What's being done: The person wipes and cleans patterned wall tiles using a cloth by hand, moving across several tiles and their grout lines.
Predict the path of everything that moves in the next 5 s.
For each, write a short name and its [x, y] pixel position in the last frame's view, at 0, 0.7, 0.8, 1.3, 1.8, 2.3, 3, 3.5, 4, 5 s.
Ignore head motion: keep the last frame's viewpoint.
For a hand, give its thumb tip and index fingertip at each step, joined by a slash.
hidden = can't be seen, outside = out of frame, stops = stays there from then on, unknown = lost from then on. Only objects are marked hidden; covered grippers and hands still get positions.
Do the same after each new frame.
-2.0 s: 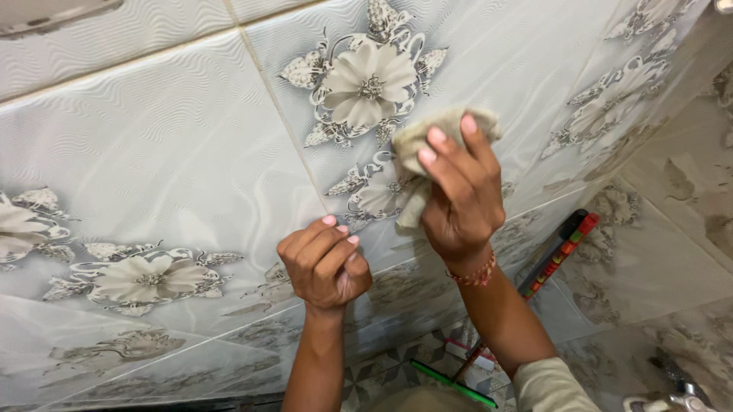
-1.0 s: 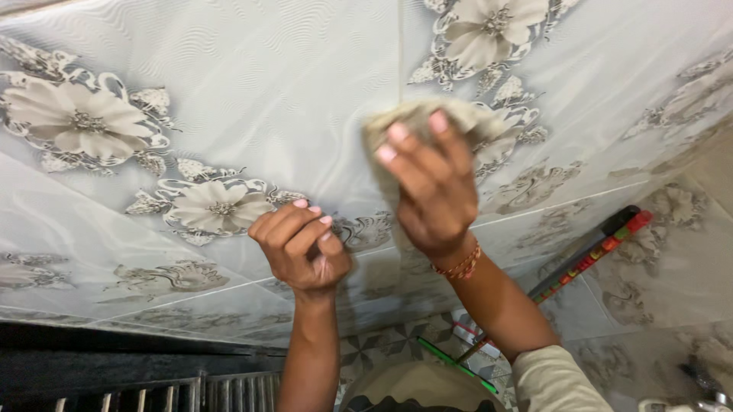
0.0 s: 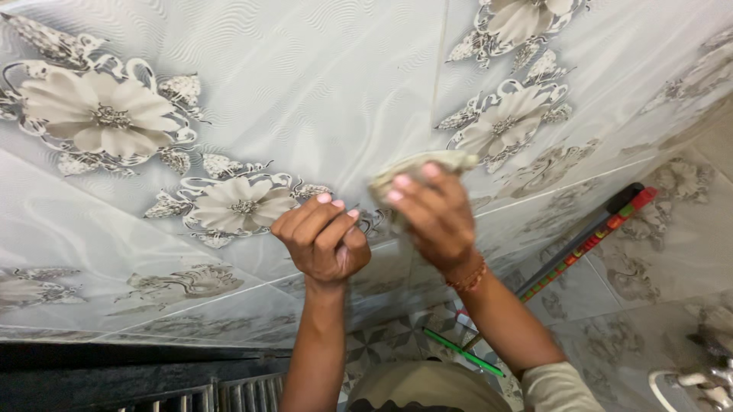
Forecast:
beige cleaning cloth: [418, 174] [410, 193] [434, 189] [410, 182] [446, 164] [438, 187] [472, 188] [453, 215] [432, 218] [506, 205]
left hand: [350, 215]/[354, 219] [341, 217]/[348, 217] [341, 217]/[348, 217] [338, 214]/[346, 215] [340, 212]/[347, 212] [338, 211]/[345, 211] [378, 237]/[385, 237] [383, 233]/[391, 234] [390, 242]/[396, 238] [393, 241]/[403, 237]
right hand: [387, 202]/[393, 191] [389, 221]/[387, 214] [419, 206]/[417, 201] [403, 206]/[387, 198] [430, 180]/[423, 173] [421, 202]/[428, 196] [467, 202]/[469, 197] [443, 224]/[439, 224] [421, 233]/[420, 224] [506, 209]/[527, 194]

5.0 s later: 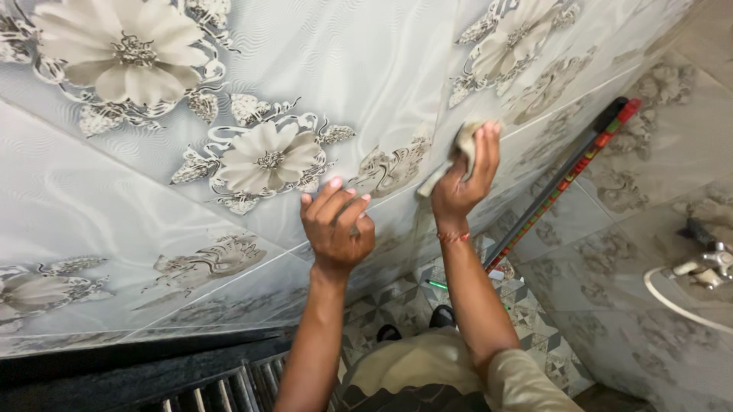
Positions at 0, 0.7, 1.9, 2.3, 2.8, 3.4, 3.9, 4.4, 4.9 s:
beige cleaning cloth: [465, 147] [427, 177] [409, 192] [386, 187] [417, 171] [416, 178] [422, 185] [417, 173] [491, 117]
left hand: [358, 207]/[366, 201] [380, 222]/[389, 217] [363, 237]/[369, 228] [366, 236]/[371, 228] [366, 238]/[371, 227] [364, 242]/[369, 232] [362, 237]/[365, 228] [380, 222]/[387, 213] [386, 205]/[392, 189]
right hand: [466, 150]/[482, 130] [430, 184]/[435, 167] [390, 201]/[400, 195] [389, 200]/[393, 193] [406, 180]/[421, 163] [407, 193]/[419, 175] [418, 187]/[425, 171] [411, 188]/[413, 172] [472, 133]/[492, 110]

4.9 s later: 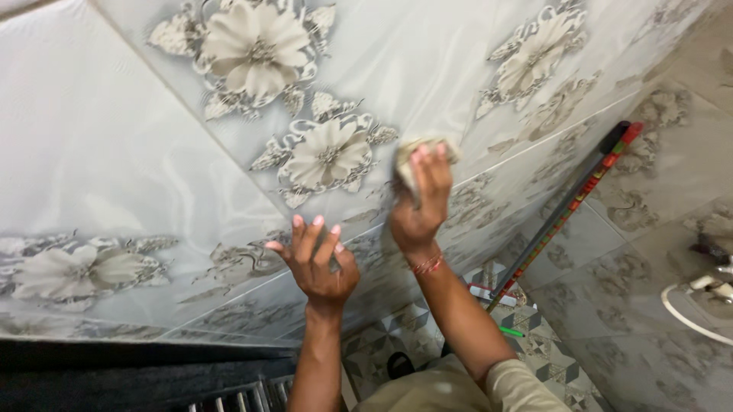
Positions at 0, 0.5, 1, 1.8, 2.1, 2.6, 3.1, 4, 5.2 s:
beige cleaning cloth: [419, 159] [431, 149] [382, 203] [389, 184] [359, 169] [360, 181] [352, 213] [388, 185] [312, 244]
left hand: [333, 244]/[335, 230] [318, 241]/[318, 226] [317, 238]/[313, 223] [324, 237]/[312, 218] [322, 242]/[308, 219] [318, 242]/[302, 221] [310, 244]/[296, 227] [304, 257]/[290, 243] [282, 279]/[270, 258]
right hand: [407, 173]/[417, 154] [424, 165]/[430, 142] [387, 215]/[375, 201] [391, 196]/[386, 179] [350, 190]/[349, 174] [368, 200]/[354, 183] [359, 223]/[343, 214] [389, 209]/[378, 185] [315, 259]/[296, 257]

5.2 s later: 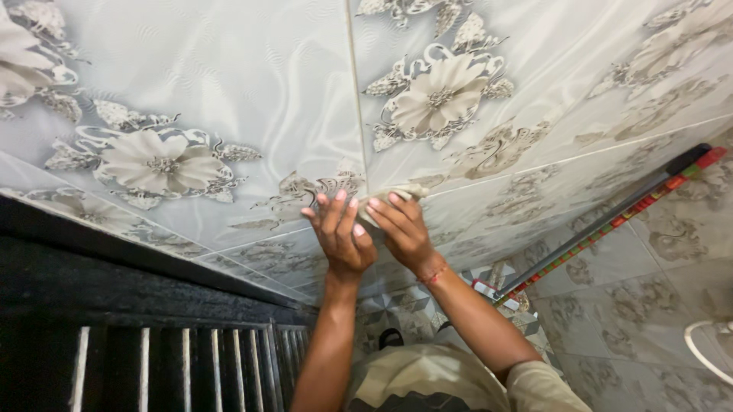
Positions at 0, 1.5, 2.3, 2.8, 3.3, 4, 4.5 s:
beige cleaning cloth: [389, 199] [431, 192] [494, 181] [477, 187] [535, 157] [519, 148] [498, 155]
left hand: [356, 226]/[352, 201] [405, 222]/[404, 198] [428, 209]/[419, 189] [457, 207]/[453, 188] [462, 204]/[461, 183] [420, 207]/[422, 192] [392, 215]/[388, 198]
right hand: [385, 215]/[373, 207] [430, 209]/[421, 196] [492, 196]/[491, 175] [471, 206]/[471, 190] [525, 179]/[535, 155] [507, 165]/[516, 144] [490, 175]/[495, 148]

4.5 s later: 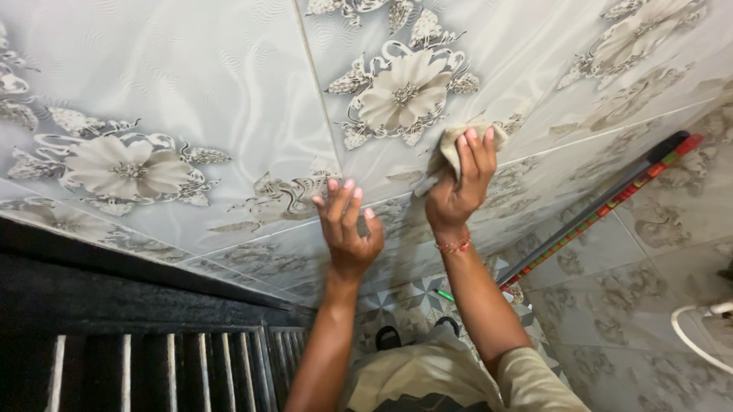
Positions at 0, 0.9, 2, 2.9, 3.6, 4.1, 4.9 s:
beige cleaning cloth: [465, 145] [367, 146] [306, 213] [316, 223] [289, 216] [242, 192] [247, 209]
left hand: [365, 209]/[357, 191] [305, 211]/[286, 194] [271, 229]/[248, 217] [263, 237]/[245, 221] [245, 243]/[212, 234] [262, 241]/[216, 239] [235, 256]/[177, 264]
right hand: [459, 165]/[460, 138] [366, 171]/[353, 150] [313, 229]/[292, 226] [327, 235]/[302, 234] [301, 229]/[272, 228] [246, 212]/[214, 208] [257, 226]/[217, 224]

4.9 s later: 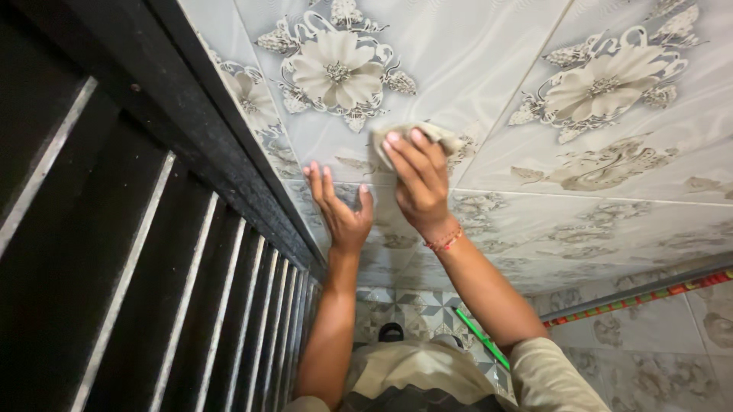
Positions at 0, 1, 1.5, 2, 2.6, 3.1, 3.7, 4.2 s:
beige cleaning cloth: [412, 143] [360, 161] [388, 156] [369, 181] [346, 172] [396, 146] [439, 164] [412, 186]
left hand: [361, 185]/[323, 170] [350, 191]/[312, 177] [345, 194]/[309, 176] [340, 200]/[310, 177] [331, 198]/[307, 177] [345, 196]/[325, 175] [358, 195]/[339, 172] [362, 195]/[341, 175]
right hand: [408, 162]/[387, 145] [353, 187]/[340, 168] [392, 179]/[369, 163] [373, 204]/[354, 189] [342, 195]/[328, 177] [395, 166]/[375, 153] [431, 180]/[420, 170] [414, 202]/[395, 194]

